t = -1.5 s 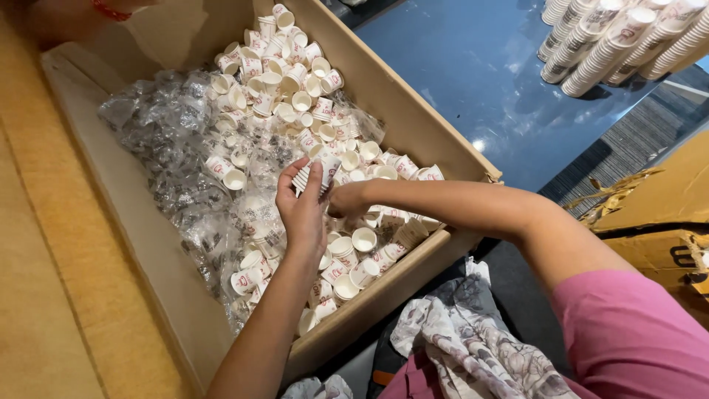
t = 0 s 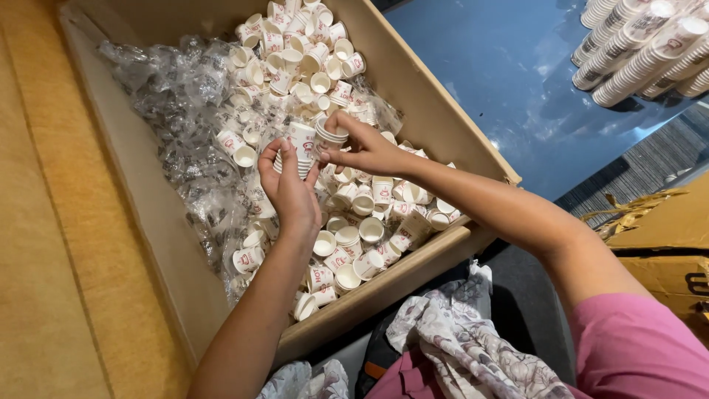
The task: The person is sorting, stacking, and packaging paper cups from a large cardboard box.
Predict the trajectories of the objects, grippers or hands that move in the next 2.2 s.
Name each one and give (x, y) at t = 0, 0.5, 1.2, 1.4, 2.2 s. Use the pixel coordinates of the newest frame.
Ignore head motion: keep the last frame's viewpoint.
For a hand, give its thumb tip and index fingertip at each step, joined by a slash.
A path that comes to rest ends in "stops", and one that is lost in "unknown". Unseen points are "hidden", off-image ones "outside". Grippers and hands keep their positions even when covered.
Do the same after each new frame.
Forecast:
stack of white paper cups with red print: (296, 153) (310, 157) (331, 151) stops
left hand: (281, 146)/(280, 144) (312, 145)/(301, 131) (330, 146)/(329, 140) stops
right hand: (324, 161)/(324, 146) (338, 137)/(322, 117) (363, 202)/(344, 166) (371, 210)/(355, 190) (341, 118)/(367, 116)

